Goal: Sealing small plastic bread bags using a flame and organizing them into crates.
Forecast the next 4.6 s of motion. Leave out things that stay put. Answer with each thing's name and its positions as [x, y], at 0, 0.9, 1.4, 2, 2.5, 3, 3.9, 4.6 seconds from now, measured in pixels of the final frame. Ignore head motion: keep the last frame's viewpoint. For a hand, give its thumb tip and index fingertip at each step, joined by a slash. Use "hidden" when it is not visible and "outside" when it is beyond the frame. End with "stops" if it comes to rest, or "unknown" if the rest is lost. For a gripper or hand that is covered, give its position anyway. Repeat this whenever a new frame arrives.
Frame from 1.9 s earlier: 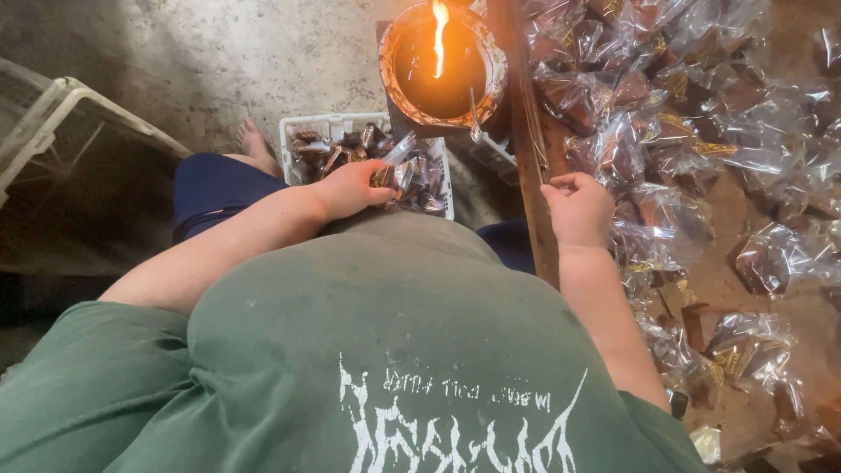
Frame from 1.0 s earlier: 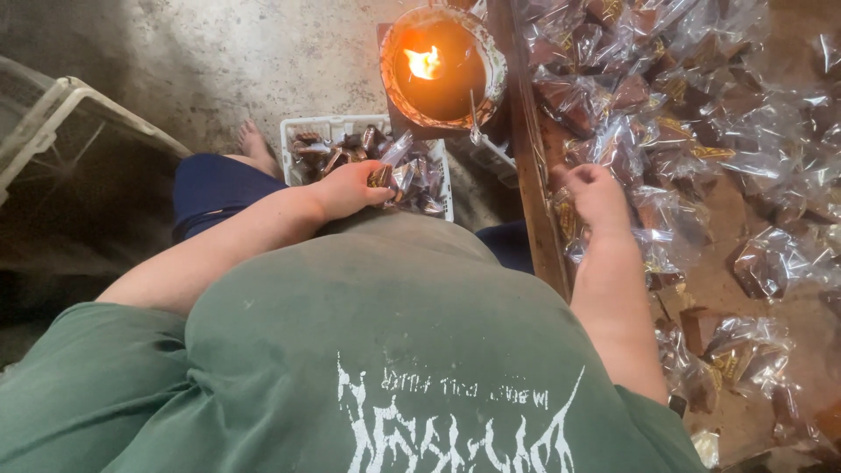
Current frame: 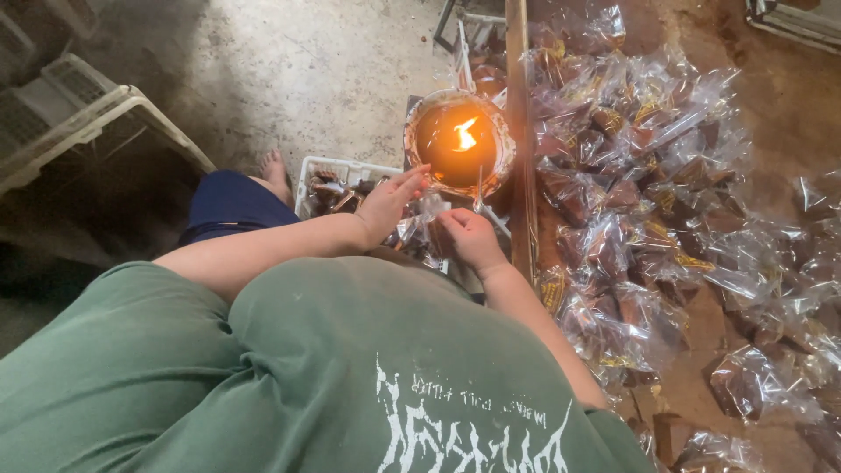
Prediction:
small clear bag of brown bread: [423, 210] [417, 208] [408, 219] [412, 209] [390, 217] hidden hidden hidden
small clear bag of brown bread: [568, 194] [568, 194] [568, 194] [568, 194] [562, 185] [543, 186] [433, 219] [436, 229]
left hand: [422, 176]/[430, 176] [434, 238]/[427, 222] [407, 195]/[414, 179] [406, 205]/[408, 219] [401, 224]/[390, 202] [412, 235]/[417, 191] [420, 211]/[420, 203] [433, 259]/[439, 233]
right hand: [437, 215]/[435, 218] [472, 182]/[463, 173] [421, 205]/[420, 209] [422, 182]/[418, 198] [557, 198]/[573, 176] [529, 206]/[552, 190] [445, 224]/[444, 220] [467, 205]/[464, 205]

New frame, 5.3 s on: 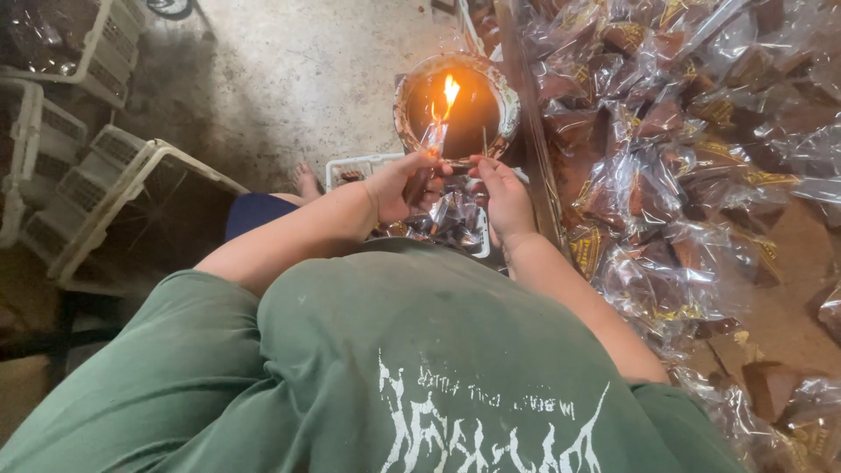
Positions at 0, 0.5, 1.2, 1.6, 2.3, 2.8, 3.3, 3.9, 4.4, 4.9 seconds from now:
small clear bag of brown bread: [424, 164] [436, 195] hidden hidden hidden hidden hidden hidden hidden hidden
small clear bag of brown bread: hidden hidden [699, 163] [431, 204] [440, 203] [446, 208] [435, 156] [426, 213] hidden hidden
small clear bag of brown bread: [618, 192] [618, 192] [618, 192] [618, 192] [618, 192] [618, 192] [618, 192] [618, 192] [614, 176] [443, 207]
left hand: [433, 159]/[446, 170] [424, 191]/[422, 175] [403, 193]/[392, 181] [432, 214]/[432, 181] [430, 204]/[431, 178] [446, 232]/[448, 206] [439, 151]/[451, 166] [428, 204]/[426, 185] [393, 183]/[368, 162] [441, 223]/[446, 189]
right hand: [482, 162]/[473, 159] [445, 190]/[445, 195] [662, 174]/[689, 168] [450, 196]/[460, 188] [455, 191]/[458, 196] [472, 179]/[469, 174] [500, 161]/[491, 154] [443, 199]/[444, 204] [575, 205]/[589, 175] [440, 221]/[462, 167]

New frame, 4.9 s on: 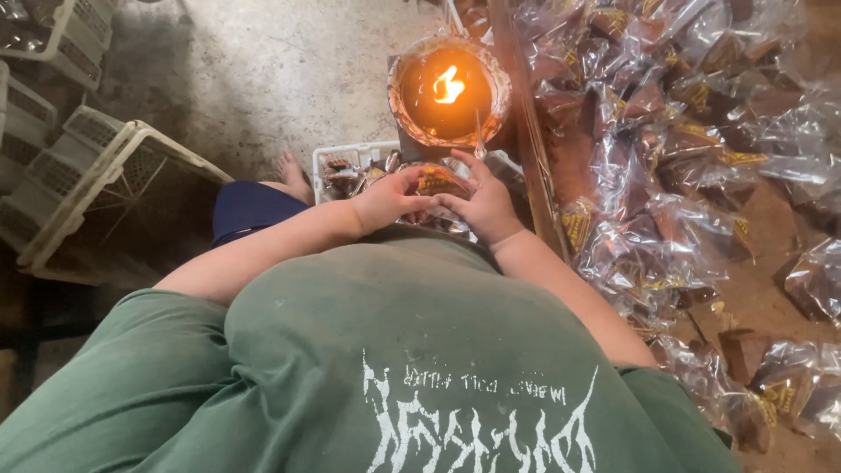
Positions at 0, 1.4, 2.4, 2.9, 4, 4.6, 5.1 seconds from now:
small clear bag of brown bread: [440, 183] [443, 183] [449, 162] [418, 183] hidden hidden hidden
left hand: [436, 201]/[440, 170] [441, 213]/[431, 199] [451, 189]/[447, 193] [423, 182]/[418, 167] [282, 199]/[264, 186] [275, 187]/[258, 180] [283, 187]/[265, 180]
right hand: [436, 198]/[457, 146] [481, 151]/[480, 141] [464, 152]/[457, 151] [459, 172]/[456, 176] [538, 195]/[566, 169] [539, 185]/[569, 177] [537, 182]/[568, 169]

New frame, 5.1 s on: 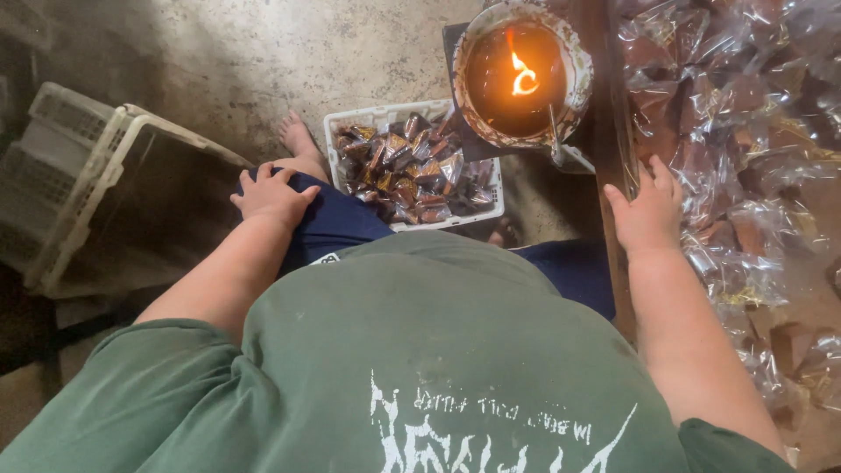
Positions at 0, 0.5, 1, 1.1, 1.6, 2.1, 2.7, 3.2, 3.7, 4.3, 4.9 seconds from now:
small clear bag of brown bread: [653, 116] [653, 116] [653, 116] [653, 116] [665, 116] [526, 202] [513, 197] [534, 205] [516, 147] [537, 203] hidden
small clear bag of brown bread: hidden hidden hidden hidden hidden [703, 190] [703, 190] [703, 190] [703, 190] [703, 190] [693, 157]
left hand: [319, 186]/[292, 175] [311, 181]/[290, 172] [297, 176]/[285, 172] [292, 178]/[283, 172] [393, 173]/[388, 142] [527, 208]/[518, 183] [502, 188]/[499, 174] [529, 232]/[518, 202] [526, 144]/[528, 155] [526, 211]/[521, 180] [464, 183]/[441, 162]
right hand: [611, 186]/[643, 169] [605, 180]/[633, 160] [627, 167]/[651, 143] [664, 155]/[680, 135] [635, 133]/[667, 120] [572, 190]/[578, 189] [547, 181]/[542, 182] [550, 197]/[558, 176] [587, 161]/[583, 152] [560, 183]/[550, 175] [669, 168]/[689, 140]

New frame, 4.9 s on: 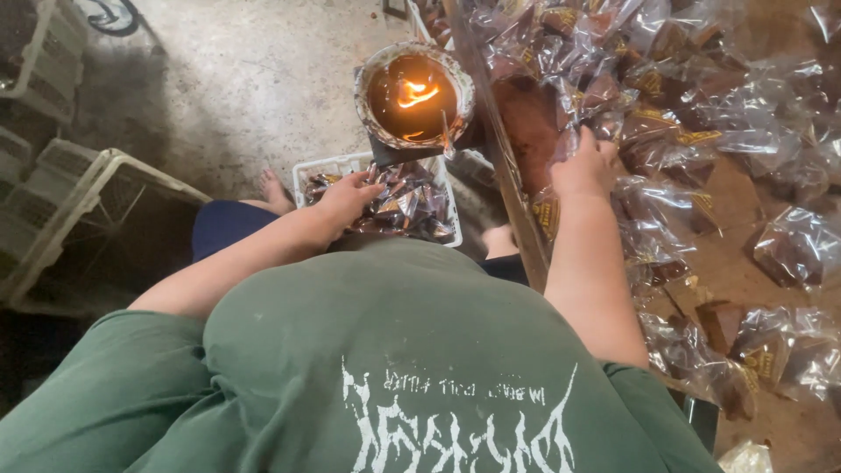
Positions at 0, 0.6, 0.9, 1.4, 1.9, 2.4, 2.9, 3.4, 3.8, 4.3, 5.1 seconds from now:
small clear bag of brown bread: [574, 142] [417, 184] [415, 201] [425, 191] [415, 174] [421, 150] [419, 195] hidden hidden hidden hidden
small clear bag of brown bread: hidden hidden hidden hidden hidden hidden hidden [613, 138] [590, 135] [615, 116] [413, 201]
left hand: [382, 182]/[366, 171] [407, 193]/[404, 177] [405, 185]/[404, 183] [424, 218]/[419, 187] [415, 192]/[416, 191] [423, 159]/[427, 183] [413, 188]/[415, 181] [390, 193]/[379, 182] [387, 197]/[383, 187] [401, 196]/[401, 179] [413, 194]/[407, 187]
right hand: [560, 155]/[572, 131] [467, 150]/[462, 141] [440, 170]/[433, 150] [437, 171]/[442, 175] [491, 131]/[480, 129] [459, 146]/[453, 145] [428, 180]/[432, 191] [575, 166]/[598, 143] [570, 171]/[595, 131] [614, 151]/[631, 138] [440, 175]/[436, 152]

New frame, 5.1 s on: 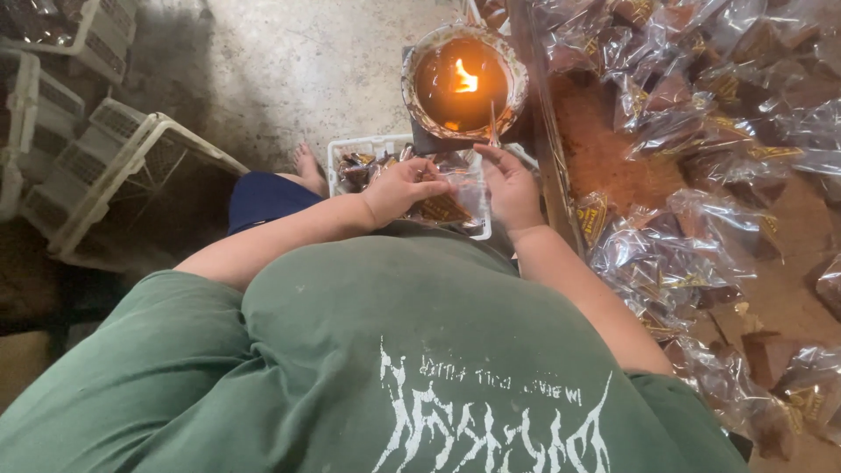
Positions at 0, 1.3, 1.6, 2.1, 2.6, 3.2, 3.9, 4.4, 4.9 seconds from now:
small clear bag of brown bread: [447, 193] [445, 127] [461, 149] [438, 191] hidden hidden hidden hidden hidden
empty white plastic crate: [130, 188] [130, 188] [130, 188] [130, 188] [130, 188] [123, 181] [119, 180] [137, 196] [149, 232]
left hand: [448, 187]/[442, 179] [454, 126]/[458, 141] [462, 173]/[462, 170] [438, 185]/[441, 171] [269, 155]/[240, 139] [125, 209]/[81, 201] [133, 195]/[89, 191] [142, 218]/[141, 234] [131, 238]/[140, 262]
right hand: [477, 168]/[476, 144] [521, 140]/[506, 137] [492, 144]/[485, 143] [466, 175]/[466, 188] [538, 127]/[533, 129] [525, 160]/[559, 135] stops

